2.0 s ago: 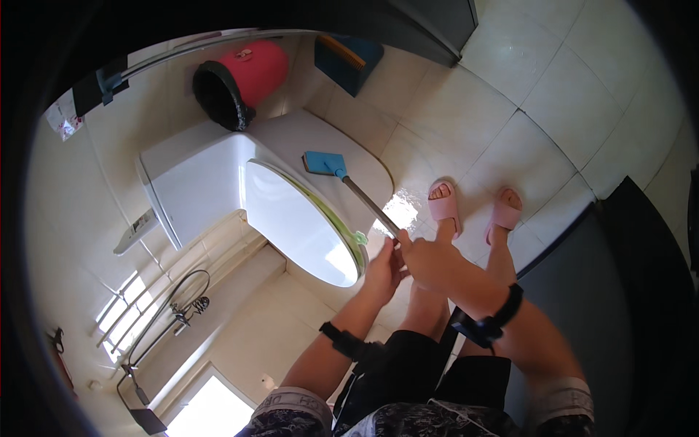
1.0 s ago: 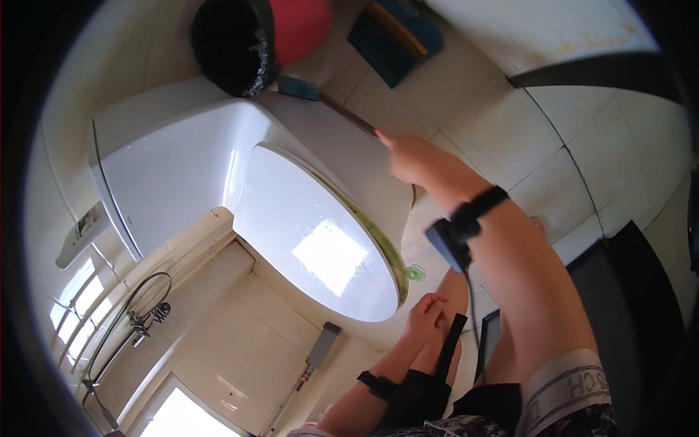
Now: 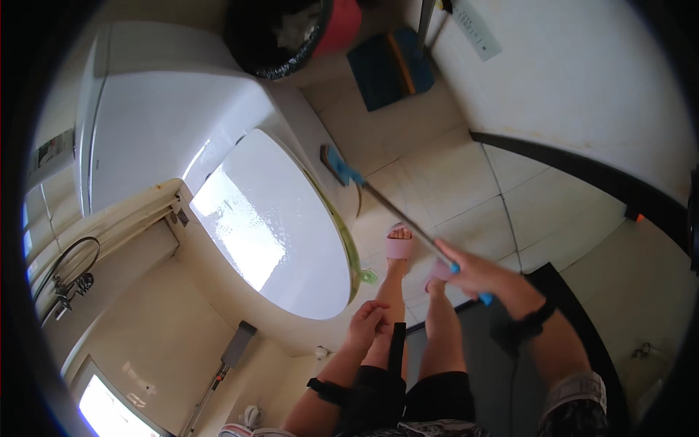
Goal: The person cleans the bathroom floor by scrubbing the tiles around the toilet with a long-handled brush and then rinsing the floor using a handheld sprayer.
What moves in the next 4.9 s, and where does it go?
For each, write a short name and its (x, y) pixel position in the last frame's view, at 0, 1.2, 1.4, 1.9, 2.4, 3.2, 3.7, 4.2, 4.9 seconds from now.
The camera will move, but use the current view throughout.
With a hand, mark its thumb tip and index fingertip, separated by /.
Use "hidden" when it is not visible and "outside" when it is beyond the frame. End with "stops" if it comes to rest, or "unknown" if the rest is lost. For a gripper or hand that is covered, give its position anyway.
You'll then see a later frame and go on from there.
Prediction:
long-handled scrub brush with blue head: (391, 209) (335, 414) (297, 389) (229, 383) (232, 306) (221, 220) (223, 201) (223, 204) (227, 223)
left hand: (380, 307)/(387, 305) outside/(320, 436) outside/(315, 433) outside/(276, 436) (222, 374)/(225, 372) (234, 333)/(237, 330) stops
right hand: (453, 280)/(441, 240) outside/(394, 433) (371, 432)/(355, 414) (278, 424)/(258, 400) (250, 333)/(253, 320) (234, 254)/(232, 240) (231, 233)/(232, 218) (231, 235)/(232, 220) (236, 257)/(236, 242)

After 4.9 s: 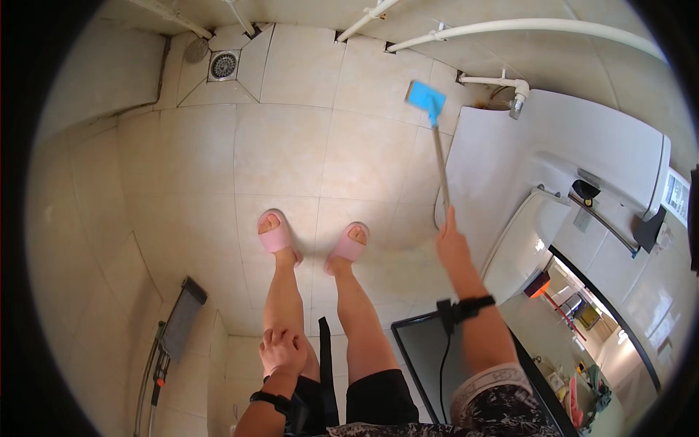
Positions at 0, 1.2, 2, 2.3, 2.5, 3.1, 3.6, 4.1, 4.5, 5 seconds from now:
long-handled scrub brush with blue head: (440, 158) (400, 133) (330, 100) (344, 165) (303, 190) (300, 122) (307, 128) (311, 125) (256, 170) (243, 135)
right hand: (444, 222)/(456, 201) (430, 204)/(436, 173) (289, 151)/(311, 122) (344, 253)/(359, 210) (335, 269)/(340, 228) (310, 186)/(325, 145) (312, 196)/(327, 157) (330, 201)/(340, 161) (294, 240)/(291, 197) (288, 192)/(281, 152)

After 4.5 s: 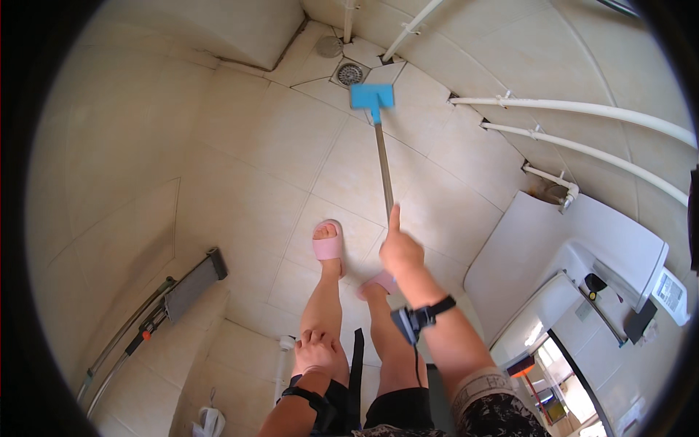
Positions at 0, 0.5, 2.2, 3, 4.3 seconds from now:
long-handled scrub brush with blue head: (384, 166) (391, 131) (332, 70) (336, 180) (277, 198)
left hand: (335, 341)/(331, 338) (335, 343)/(332, 339) (333, 336)/(331, 334) (334, 345)/(332, 342) (319, 354)/(319, 350)
right hand: (395, 239)/(406, 203) (414, 197)/(418, 162) (362, 123)/(368, 105) (373, 250)/(377, 218) (344, 231)/(321, 210)

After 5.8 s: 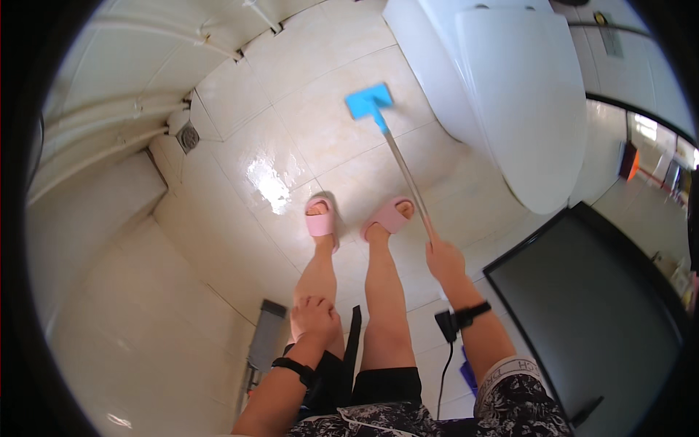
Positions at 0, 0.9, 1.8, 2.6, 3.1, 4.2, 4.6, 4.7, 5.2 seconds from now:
long-handled scrub brush with blue head: (402, 167) (475, 236) (505, 282) (571, 381) (595, 391) (633, 355) (600, 343) (582, 317) (572, 281)
left hand: (330, 312)/(329, 309) (366, 307)/(363, 307) (518, 242)/(512, 233) unknown
right hand: (431, 246)/(430, 218) (451, 294)/(466, 276) (477, 321)/(488, 311) (539, 436)/(545, 420) outside/(569, 425) (607, 391)/(614, 373) (582, 374)/(586, 359) (565, 350)/(567, 336) (567, 302)/(564, 294)

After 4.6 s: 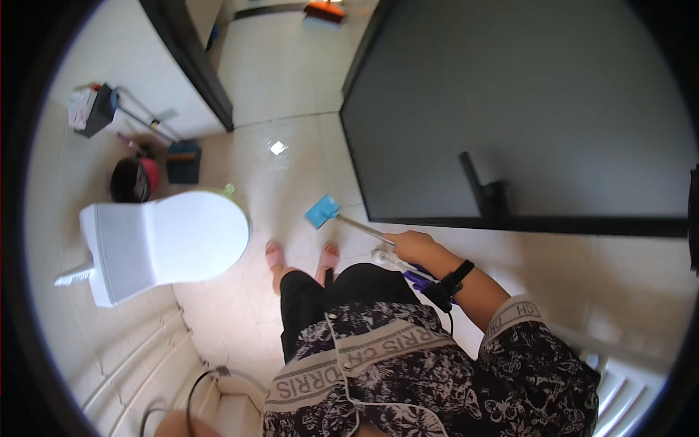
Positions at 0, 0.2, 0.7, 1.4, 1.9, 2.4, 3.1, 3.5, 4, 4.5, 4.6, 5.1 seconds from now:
long-handled scrub brush with blue head: (360, 227) (347, 232) (346, 204) (342, 134) (325, 193) (336, 218) (292, 221) (244, 172) (217, 195) (253, 184) (265, 192) (285, 155)
left hand: (212, 259)/(217, 256) (102, 250)/(104, 232) (302, 240)/(304, 238) (388, 243)/(389, 249) (335, 278)/(342, 274) (238, 211)/(240, 210) (216, 218)/(218, 221) (295, 238)/(309, 229) (221, 252)/(222, 249) (221, 259)/(223, 256) (222, 257)/(225, 254) (246, 239)/(249, 236)
right hand: (389, 255)/(379, 243) (371, 258)/(366, 246) (361, 214)/(359, 212) (323, 132)/(322, 132) (345, 210)/(345, 201) (349, 247)/(350, 235) (323, 242)/(313, 231) (262, 189)/(257, 180) (246, 197)/(235, 193) (281, 194)/(274, 185) (294, 199)/(285, 191) (308, 175)/(302, 164)

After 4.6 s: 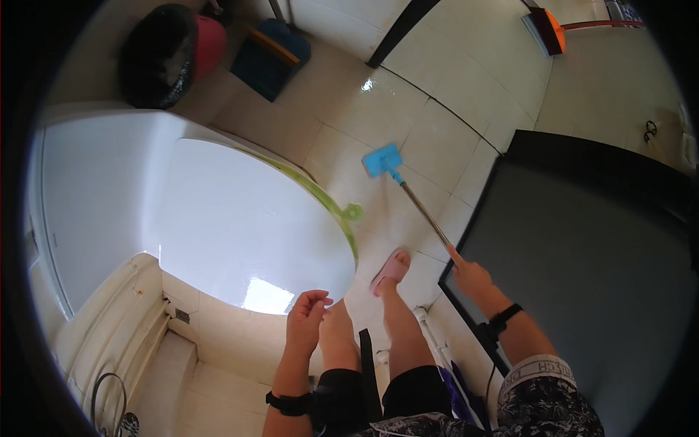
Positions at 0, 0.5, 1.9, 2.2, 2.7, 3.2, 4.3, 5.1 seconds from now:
long-handled scrub brush with blue head: (421, 206) (476, 182) (424, 116) (498, 181) (510, 199) (513, 198) (429, 308) (436, 318)
left hand: (321, 303)/(325, 294) (386, 312)/(388, 303) (417, 303)/(417, 295) (430, 296)/(430, 288) (438, 292)/(438, 285) (440, 306)/(440, 298) (357, 349)/(362, 343) (340, 384)/(344, 379)
right hand: (455, 261)/(450, 237) (482, 237)/(485, 215) (454, 161)/(441, 138) (507, 235)/(508, 215) (508, 245)/(514, 227) (506, 239)/(512, 223) (430, 347)/(437, 332) (409, 344)/(422, 333)

